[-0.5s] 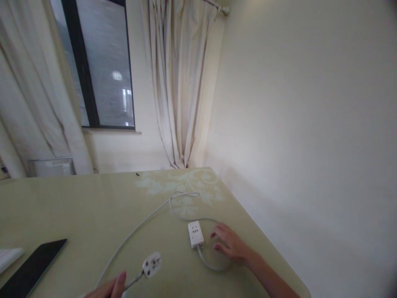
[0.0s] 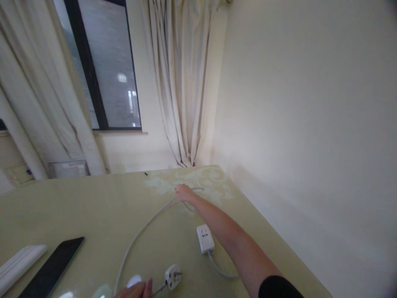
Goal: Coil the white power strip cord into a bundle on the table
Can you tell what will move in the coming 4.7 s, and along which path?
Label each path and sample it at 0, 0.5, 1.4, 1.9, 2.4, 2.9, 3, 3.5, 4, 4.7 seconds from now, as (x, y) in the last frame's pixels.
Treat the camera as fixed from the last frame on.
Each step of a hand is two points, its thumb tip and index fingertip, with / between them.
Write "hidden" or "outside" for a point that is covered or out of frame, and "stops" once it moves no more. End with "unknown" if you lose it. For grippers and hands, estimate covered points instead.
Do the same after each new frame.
white power strip with cord: (185, 214) (188, 209) (200, 204) (193, 191) (195, 189) (192, 205) (194, 206) (190, 191) (197, 201) (188, 194)
right hand: (170, 191)/(172, 188) (209, 179)/(210, 185) (200, 169)/(196, 176) (191, 170)/(192, 180) (170, 184)/(172, 186) (162, 199)/(174, 196) (167, 196)/(178, 195) (201, 189)/(202, 184) (192, 174)/(191, 173) (195, 179)/(194, 183)

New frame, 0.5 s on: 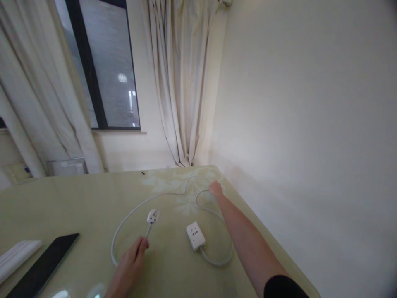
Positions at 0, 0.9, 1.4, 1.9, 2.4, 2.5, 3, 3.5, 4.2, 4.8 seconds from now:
white power strip with cord: (183, 207) (194, 201) (188, 189) (190, 187) (186, 203) (188, 204) (185, 189) (191, 199) (183, 192) (181, 188)
left hand: (150, 240)/(148, 249) (169, 164)/(166, 172) (137, 145)/(140, 154) (158, 169)/(161, 172) (164, 181)/(162, 189) (159, 180)/(159, 188) (101, 176)/(103, 178) (149, 179)/(148, 185) (141, 173)/(138, 181) (164, 187)/(163, 197)
right hand: (205, 178)/(205, 184) (195, 167)/(191, 174) (186, 168)/(187, 178) (165, 182)/(168, 184) (157, 196)/(169, 194) (162, 193)/(173, 192) (196, 187)/(197, 183) (188, 172)/(187, 172) (190, 177)/(189, 182) (189, 160)/(185, 163)

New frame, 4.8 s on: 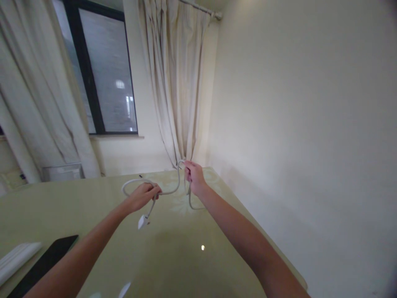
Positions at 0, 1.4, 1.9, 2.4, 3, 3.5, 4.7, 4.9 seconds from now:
white power strip with cord: (177, 189) (173, 201) (179, 193) (173, 186) (181, 216) (185, 180) (164, 186) (161, 185)
left hand: (161, 188)/(159, 198) (152, 168)/(148, 175) (174, 203)/(169, 211) (135, 172)/(140, 184) (148, 172)/(146, 184) (149, 192)/(140, 204) (117, 175)/(123, 183) (110, 167)/(116, 179)
right hand: (184, 162)/(181, 165) (178, 196)/(177, 196) (184, 164)/(179, 159) (193, 164)/(190, 163) (169, 216)/(181, 212) (205, 153)/(202, 155) (177, 188)/(174, 190) (175, 198)/(172, 194)

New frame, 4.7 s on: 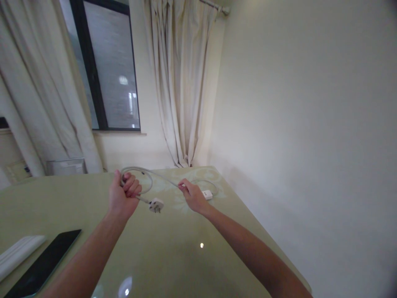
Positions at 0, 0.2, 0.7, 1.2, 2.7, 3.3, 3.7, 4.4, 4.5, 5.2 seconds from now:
white power strip with cord: (167, 184) (164, 182) (172, 198) (164, 197) (154, 215) (140, 205) (145, 201) (177, 215) (179, 215) (208, 218)
left hand: (121, 170)/(127, 179) (114, 163)/(120, 174) (175, 189)/(169, 195) (147, 194)/(141, 210) (172, 190)/(165, 207) (127, 175)/(126, 178) (138, 173)/(133, 184) (156, 197)/(170, 200) (165, 191)/(176, 200) (165, 243)/(176, 224)
right hand: (180, 186)/(177, 188) (178, 196)/(175, 192) (166, 206)/(166, 204) (190, 177)/(192, 181) (160, 206)/(169, 192) (183, 209)/(177, 210) (181, 204)/(175, 206) (175, 213)/(178, 219) (179, 208)/(180, 213) (203, 183)/(200, 191)

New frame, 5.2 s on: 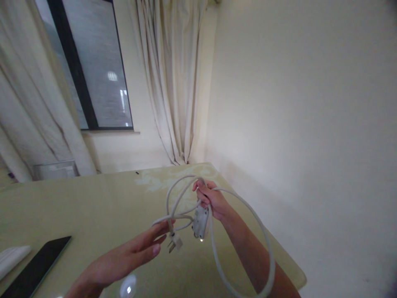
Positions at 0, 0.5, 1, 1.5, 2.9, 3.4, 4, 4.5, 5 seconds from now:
white power strip with cord: (203, 217) (204, 212) (201, 209) (195, 207) (165, 220) (165, 222) (174, 212) (168, 209) (169, 202)
left hand: (159, 246)/(171, 225) (168, 207)/(177, 213) (159, 183)/(162, 193) (179, 209)/(174, 213) (149, 200)/(147, 208) (148, 211)/(145, 200) (180, 207)/(177, 199) (173, 179)/(171, 189) (176, 202)/(177, 210)
right hand: (198, 181)/(194, 189) (197, 171)/(194, 180) (194, 185)/(193, 195) (185, 180)/(186, 189) (217, 182)/(218, 180) (221, 176)/(220, 172) (204, 179)/(200, 174) (201, 183)/(204, 189) (221, 157)/(217, 161)

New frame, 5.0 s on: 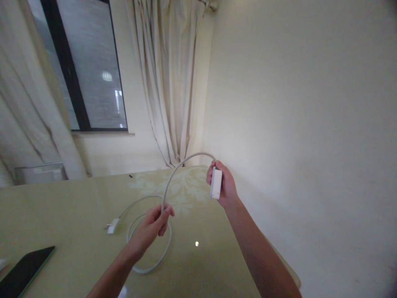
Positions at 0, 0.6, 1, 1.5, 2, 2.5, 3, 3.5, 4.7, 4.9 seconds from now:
white power strip with cord: (164, 207) (168, 208) (165, 207) (176, 202) (177, 183) (153, 200) (160, 198) (158, 198) (155, 210) (155, 210)
left hand: (171, 207)/(172, 216) (173, 193)/(179, 193) (173, 194)/(177, 195) (172, 208)/(167, 217) (144, 194)/(138, 205) (148, 187)/(159, 187) (144, 186)/(152, 187) (141, 189)/(145, 190) (142, 185)/(153, 187) (149, 186)/(155, 187)
right hand: (217, 161)/(213, 165) (180, 191)/(183, 202) (171, 197)/(172, 205) (207, 172)/(204, 180) (229, 170)/(226, 175) (186, 195)/(191, 200) (203, 179)/(201, 185) (201, 180)/(197, 183) (182, 200)/(185, 205) (180, 201)/(180, 205)

